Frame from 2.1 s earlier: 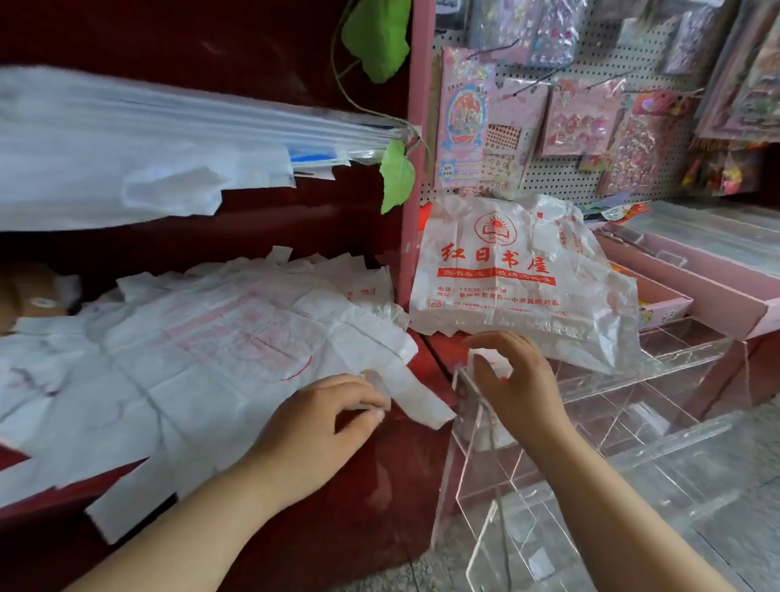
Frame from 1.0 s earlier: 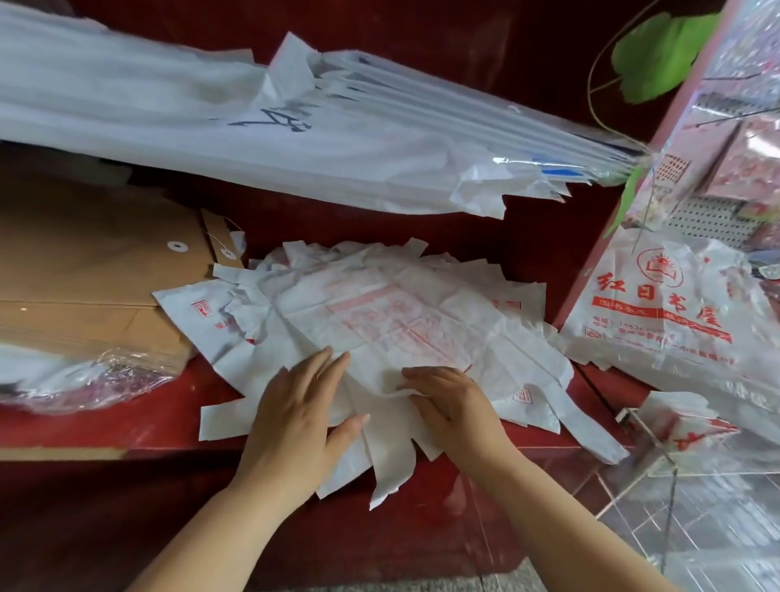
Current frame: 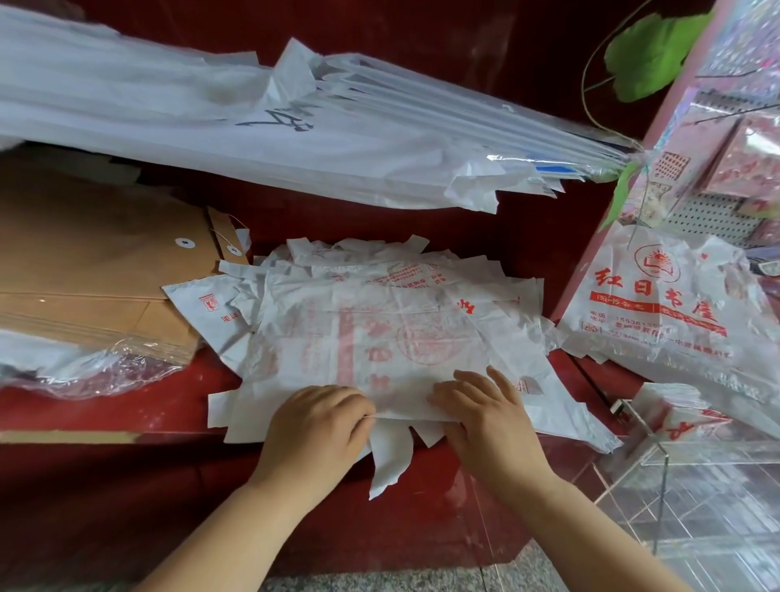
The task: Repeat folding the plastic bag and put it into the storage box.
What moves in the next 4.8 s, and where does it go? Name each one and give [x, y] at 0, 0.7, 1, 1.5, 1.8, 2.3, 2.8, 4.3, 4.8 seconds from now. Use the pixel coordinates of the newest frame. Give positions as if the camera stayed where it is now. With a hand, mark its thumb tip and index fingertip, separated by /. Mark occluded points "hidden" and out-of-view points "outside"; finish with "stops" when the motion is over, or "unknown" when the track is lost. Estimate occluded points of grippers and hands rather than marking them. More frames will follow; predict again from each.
white plastic bag with red print: [384, 356] [375, 397] [367, 381] [341, 360] [349, 358] [377, 355] [374, 360] [376, 380] [383, 376]
left hand: [371, 418]/[369, 433] [264, 353]/[266, 354] [252, 344]/[247, 353] [255, 333]/[227, 317] [240, 352]/[215, 319] [295, 374]/[297, 322] [303, 362]/[295, 320] [328, 408]/[325, 421] [230, 442]/[245, 421]
right hand: [445, 414]/[428, 402] [462, 369]/[465, 386] [431, 341]/[430, 356] [412, 327]/[411, 329] [408, 327]/[417, 325] [528, 313]/[524, 316] [450, 347]/[473, 318] [398, 420]/[390, 399] [448, 409]/[453, 419]

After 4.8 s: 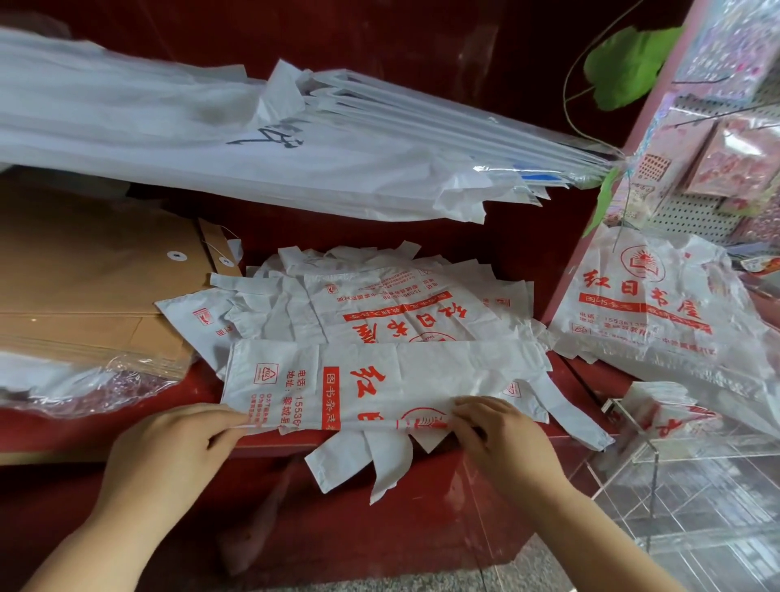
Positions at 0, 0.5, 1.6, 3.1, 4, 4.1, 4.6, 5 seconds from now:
white plastic bag with red print: [378, 386] [365, 387] [383, 376] [381, 377] [370, 358] [370, 360] [366, 360] [365, 355]
left hand: [227, 455]/[242, 434] [210, 437]/[233, 418] [397, 463]/[384, 413] [345, 418]/[358, 413] [332, 399]/[335, 413] [331, 396]/[332, 387] [323, 408]/[338, 410] [342, 427]/[333, 409]
right hand: [443, 415]/[448, 424] [390, 344]/[382, 318] [412, 344]/[418, 328] [434, 416]/[426, 433] [416, 371]/[438, 402] [410, 367]/[435, 399] [404, 405]/[402, 377] [412, 407]/[391, 387]

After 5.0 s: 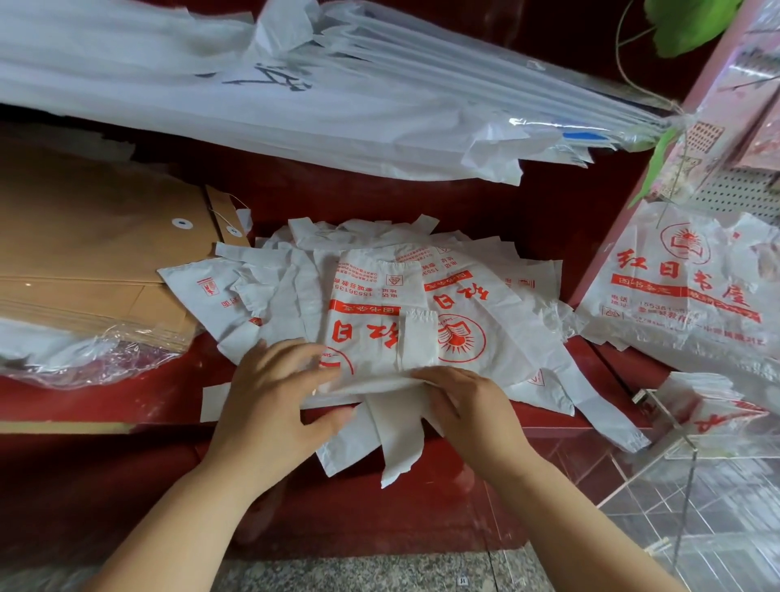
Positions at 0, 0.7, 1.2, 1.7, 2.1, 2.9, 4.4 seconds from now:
white plastic bag with red print: [378, 332] [391, 354] [382, 352] [383, 353] [386, 358] [389, 359] [403, 367]
left hand: [351, 408]/[342, 389] [361, 398]/[380, 420] [342, 353]/[335, 357] [386, 416]/[376, 365] [355, 422]/[372, 383] [339, 351]/[342, 326] [365, 343]/[339, 301]
right hand: [427, 390]/[404, 367] [437, 409]/[450, 426] [442, 348]/[445, 379] [438, 343]/[444, 330] [431, 379]/[438, 333] [428, 354]/[444, 355] [434, 369]/[446, 344]

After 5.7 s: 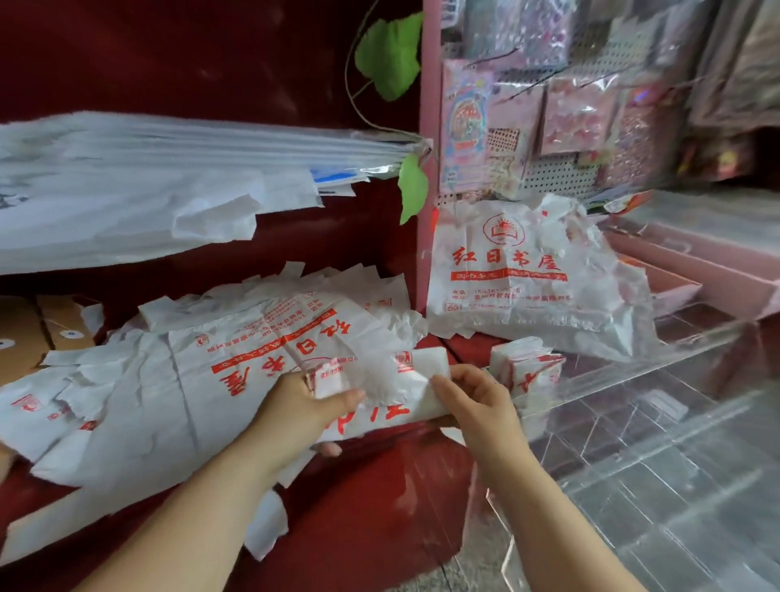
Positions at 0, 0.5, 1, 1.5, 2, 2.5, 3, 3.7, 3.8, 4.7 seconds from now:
white plastic bag with red print: [380, 391] [438, 325] [501, 315] [512, 341] [525, 351] [531, 358] [516, 355] stops
white plastic bag with red print: [274, 348] [274, 348] [274, 348] [274, 348] [274, 348] [274, 348] [274, 348] [267, 355] [276, 355] [267, 401]
left hand: [363, 385]/[362, 377] [425, 315]/[424, 308] [488, 299]/[487, 290] [502, 322]/[506, 330] [551, 346]/[530, 342] [526, 336]/[534, 340] [395, 409]/[401, 402] [193, 505]/[198, 414] [183, 466]/[178, 408] [133, 494]/[155, 458]
right hand: [428, 378]/[424, 383] [523, 336]/[510, 321] [545, 378]/[532, 362] [546, 382]/[532, 359] [543, 369]/[543, 334] [551, 363]/[547, 342] [501, 355]/[490, 336] [213, 443]/[238, 402] [230, 430]/[242, 409] [301, 446]/[255, 438]

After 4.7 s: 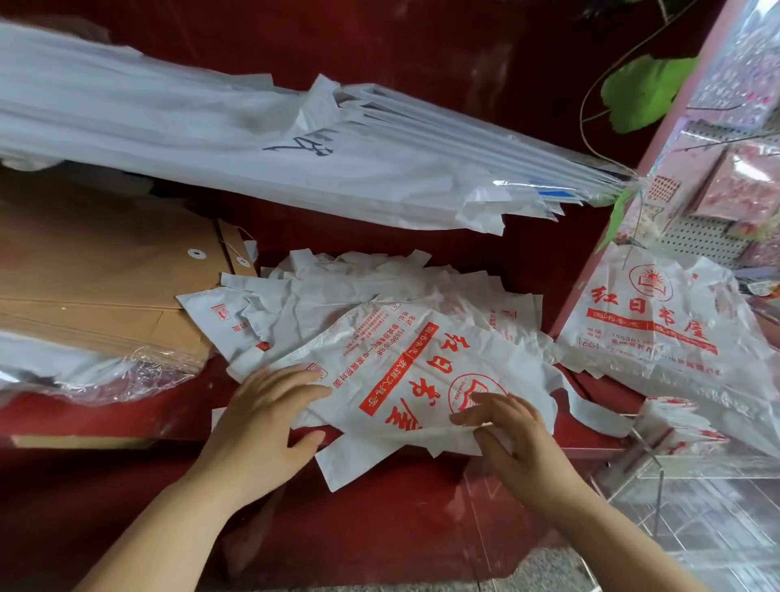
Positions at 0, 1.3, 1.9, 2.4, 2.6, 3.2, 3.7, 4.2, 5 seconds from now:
white plastic bag with red print: [414, 378] [397, 402] [388, 394] [385, 392] [378, 388] [395, 390] [390, 391] [395, 360] [405, 379]
left hand: [322, 423]/[326, 397] [300, 363]/[292, 362] [274, 355]/[250, 326] [336, 413]/[329, 413] [336, 416]/[323, 413] [340, 382]/[329, 343] [336, 408]/[320, 401] [382, 393]/[377, 369] [374, 444]/[385, 425]
right hand: [477, 433]/[441, 412] [473, 381]/[469, 370] [452, 350]/[448, 355] [485, 331]/[469, 309] [391, 362]/[377, 344] [470, 351]/[468, 332] [385, 359]/[390, 354] [424, 340]/[422, 344] [497, 453]/[478, 419]

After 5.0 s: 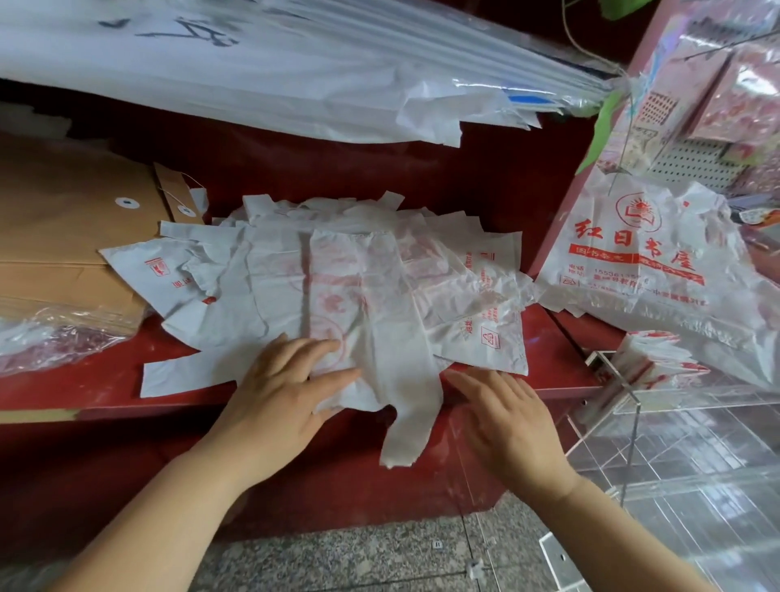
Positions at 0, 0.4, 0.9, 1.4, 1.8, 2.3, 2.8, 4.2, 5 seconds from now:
white plastic bag with red print: [372, 330] [370, 328] [366, 342] [358, 338] [357, 329] stops
left hand: [333, 399]/[349, 378] [331, 404]/[354, 378] [279, 386]/[340, 387] [311, 391]/[335, 362] [314, 395]/[323, 396] [319, 383]/[288, 387] [314, 367]/[297, 371] [334, 382]/[344, 384] [308, 365]/[301, 376]
right hand: [467, 400]/[446, 366] [419, 396]/[411, 365] [421, 400]/[424, 360] [385, 393]/[370, 384] [402, 391]/[383, 383] [414, 362]/[415, 333] [409, 321]/[429, 339] [408, 397]/[411, 373] [414, 319]/[413, 333]

